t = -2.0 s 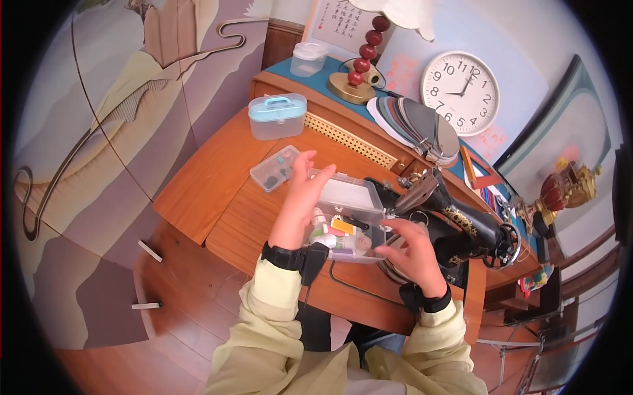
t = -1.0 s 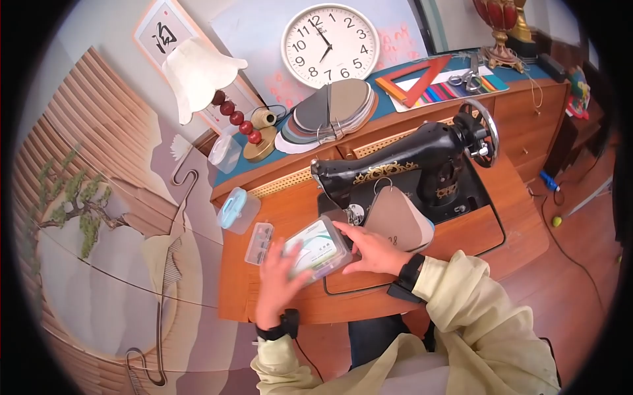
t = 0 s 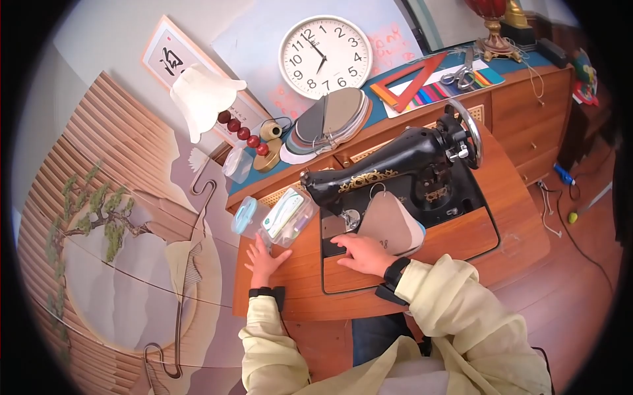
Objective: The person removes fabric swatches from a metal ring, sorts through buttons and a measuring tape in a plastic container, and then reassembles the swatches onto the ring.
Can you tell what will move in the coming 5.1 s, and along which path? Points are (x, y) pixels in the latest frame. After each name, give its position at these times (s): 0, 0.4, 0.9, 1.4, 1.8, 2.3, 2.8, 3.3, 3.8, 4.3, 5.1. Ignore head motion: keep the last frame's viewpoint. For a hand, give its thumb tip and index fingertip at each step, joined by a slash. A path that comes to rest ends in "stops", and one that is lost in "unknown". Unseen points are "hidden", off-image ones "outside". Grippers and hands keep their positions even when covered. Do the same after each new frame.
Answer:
small clear compartment box: (264, 240) (263, 245) (291, 271) (368, 227) (376, 226) (377, 231) (377, 234) (380, 233) (378, 226) (379, 225) (381, 213)
left hand: (290, 253)/(255, 235) (275, 258)/(258, 247) (281, 284)/(275, 269) (358, 246)/(351, 213) (372, 244)/(359, 210) (374, 247)/(368, 222) (377, 249)/(366, 216) (374, 251)/(360, 208) (368, 249)/(346, 199) (366, 242)/(360, 209) (350, 221)/(361, 215)
right hand: (341, 261)/(336, 241) (341, 263)/(335, 245) (335, 274)/(327, 239) (378, 244)/(367, 216) (385, 236)/(376, 215) (383, 242)/(373, 227) (385, 243)/(376, 229) (387, 244)/(377, 221) (396, 211)/(393, 203) (401, 199)/(395, 205) (399, 204)/(393, 205)

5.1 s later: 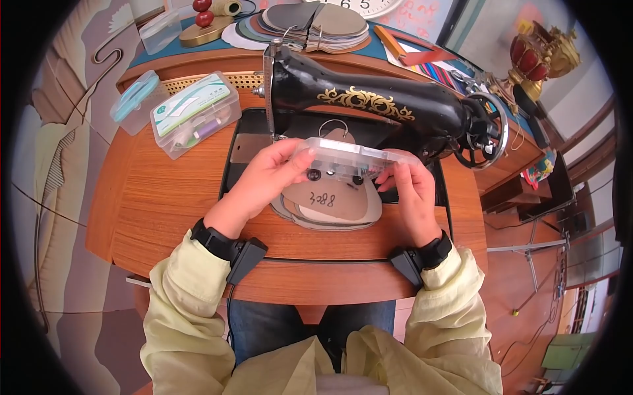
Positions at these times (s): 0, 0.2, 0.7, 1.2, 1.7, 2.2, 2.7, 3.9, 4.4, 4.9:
small clear compartment box: (351, 160) (351, 162) (348, 165) (351, 170) (334, 159) (305, 193) (312, 259) (319, 261) stops
teal binder clip: (358, 195) (356, 196) (352, 201) (352, 201) (352, 201) (352, 201) (352, 201) (351, 193) (352, 190) (362, 182)
pink binder clip: (340, 232) (331, 243) (308, 269) stops
large dark button: hidden (292, 204) (292, 204) (292, 204) (292, 204) (292, 204) (292, 204) (292, 204) (293, 203) (291, 190)
left hand: (309, 152)/(319, 150) (311, 156)/(320, 154) (315, 171)/(324, 156) (313, 177)/(326, 155) (301, 149)/(321, 151) (278, 148)/(289, 138) (284, 248)/(297, 237) (294, 200)/(301, 189) (296, 213)/(292, 199) (294, 197)/(290, 195)
right hand: (397, 162)/(380, 158) (396, 161)/(380, 160) (392, 167)/(378, 169) (395, 172)/(382, 164) (400, 167)/(389, 141) (370, 178)/(375, 171) (369, 193)/(370, 187) (358, 197)/(359, 193) (356, 197)/(358, 190) (364, 191)/(366, 183)

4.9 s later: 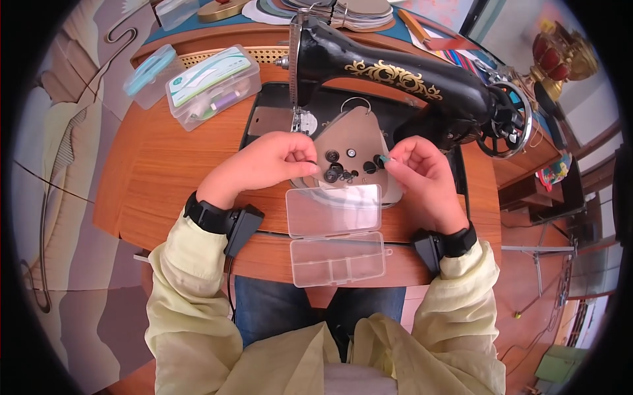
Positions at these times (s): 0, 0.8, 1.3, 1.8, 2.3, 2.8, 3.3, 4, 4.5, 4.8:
teal binder clip: (385, 160) (348, 249) (348, 252) (350, 246) stops
small metal clip: hidden hidden hidden hidden hidden (364, 182) (363, 182) (363, 210) (335, 253) (335, 253)
right hand: (387, 169)/(391, 161) (367, 252)/(352, 245) (366, 251)/(353, 244) (372, 216)/(364, 206) (385, 177)/(384, 165) (377, 184)/(377, 176) (372, 190)/(370, 177) (372, 210)/(376, 201) (358, 231)/(357, 226) (389, 169)/(390, 150)

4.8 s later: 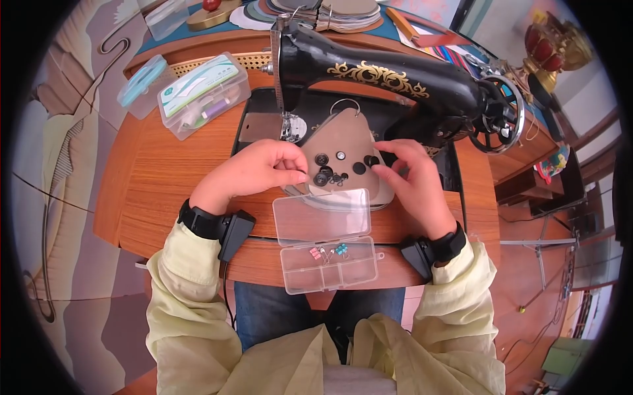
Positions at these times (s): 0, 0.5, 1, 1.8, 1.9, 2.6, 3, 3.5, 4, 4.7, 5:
small clear compartment box: (325, 245) (325, 245) (325, 245) (325, 245) (325, 245) (325, 245) (325, 245) (325, 245) (325, 245) (334, 224) (334, 223)
round black button: (368, 159) (374, 162) (375, 162) (352, 277) (353, 277) (357, 259) stops
dark button with shiny rim: (374, 161) (379, 164) (389, 161) (365, 255) (365, 257) (371, 257) stops
flat black button: (359, 168) (359, 168) (359, 168) (359, 168) (359, 168) (359, 168) (358, 167) (363, 166) (352, 200) (360, 196) (332, 246)
left hand: (305, 179)/(305, 178) (305, 167)/(305, 174) (304, 174)/(306, 172) (305, 173)/(307, 172) (306, 173)/(307, 172) (306, 175)/(307, 172) (305, 176)/(307, 172) (304, 170)/(307, 172) (304, 170)/(307, 172) (301, 165)/(301, 168) (301, 165)/(301, 167)
right hand: (379, 169)/(379, 151) (373, 171)/(378, 161) (380, 166)/(380, 160) (364, 273)/(351, 266) (370, 275)/(353, 267) (376, 177)/(374, 157) (363, 177)/(363, 160) (365, 172)/(370, 164) (356, 205)/(360, 196) (364, 203)/(367, 192) (346, 244)/(341, 238)

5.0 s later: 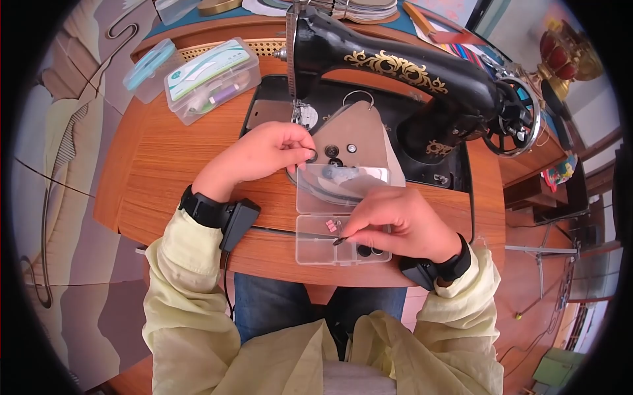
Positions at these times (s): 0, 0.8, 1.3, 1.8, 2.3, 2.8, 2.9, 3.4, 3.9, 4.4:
small clear compartment box: (342, 217) (357, 219) (383, 226) (376, 226) (376, 227) (368, 239) (372, 241) (370, 239) (375, 226) (376, 241)
large dark button: (311, 155) (315, 210) (340, 259) (340, 259) (340, 259) hidden hidden hidden hidden hidden
flat black button: (339, 241) (325, 253) (325, 253) (325, 253) (325, 253) hidden hidden hidden hidden hidden
large glossy dark button: (330, 171) (330, 171) (330, 171) (330, 171) (330, 171) (330, 171) (330, 170) (335, 147) (313, 266) (313, 266)
left hand: (311, 155)/(311, 158) (308, 215)/(306, 208) (330, 239)/(325, 230) (331, 160)/(343, 149) (323, 220)/(327, 211) (321, 166)/(331, 152) (322, 176)/(336, 159) (343, 156)/(350, 143) (318, 221)/(332, 209) (335, 171)/(344, 155)
right hand: (355, 241)/(350, 234) (395, 161)/(394, 155) (378, 183)/(384, 172) (380, 181)/(386, 172) (379, 182)/(387, 176) (375, 197)/(384, 191) (377, 198)/(385, 190) (375, 197)/(385, 190) (379, 182)/(390, 178) (378, 198)/(386, 190)

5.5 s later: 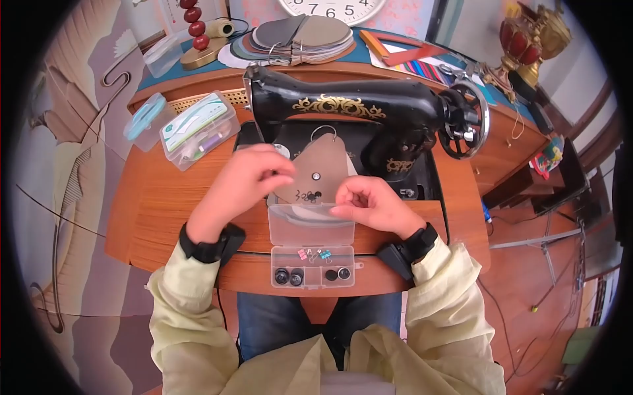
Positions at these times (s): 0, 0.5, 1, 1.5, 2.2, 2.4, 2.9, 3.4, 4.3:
small clear compartment box: (313, 249) (288, 245) (288, 245) (288, 245) (288, 245) (288, 245) (285, 244) (284, 233) (316, 254)
small button with silver center: (315, 177) (311, 181) (304, 191) (303, 230) (303, 278) (303, 278) (303, 278) (303, 278) hidden
tiny black buttons: (314, 196) (314, 196) (311, 199) (309, 203) (326, 183) (333, 175) (299, 275) (294, 257) hidden
left hand: (287, 184)/(289, 173) (306, 186)/(307, 178) (293, 201)/(295, 190) (301, 266)/(303, 262) (315, 243)/(313, 241) (299, 172)/(290, 173) (295, 224)/(288, 211) (300, 208)/(292, 201) (311, 279)/(328, 243)
right hand: (334, 214)/(342, 210) (339, 188)/(338, 186) (317, 202)/(309, 191) (312, 206)/(309, 198) (319, 191)/(318, 185) (334, 177)/(336, 171) (312, 279)/(307, 272) (310, 249)/(311, 237) (334, 173)/(335, 187)

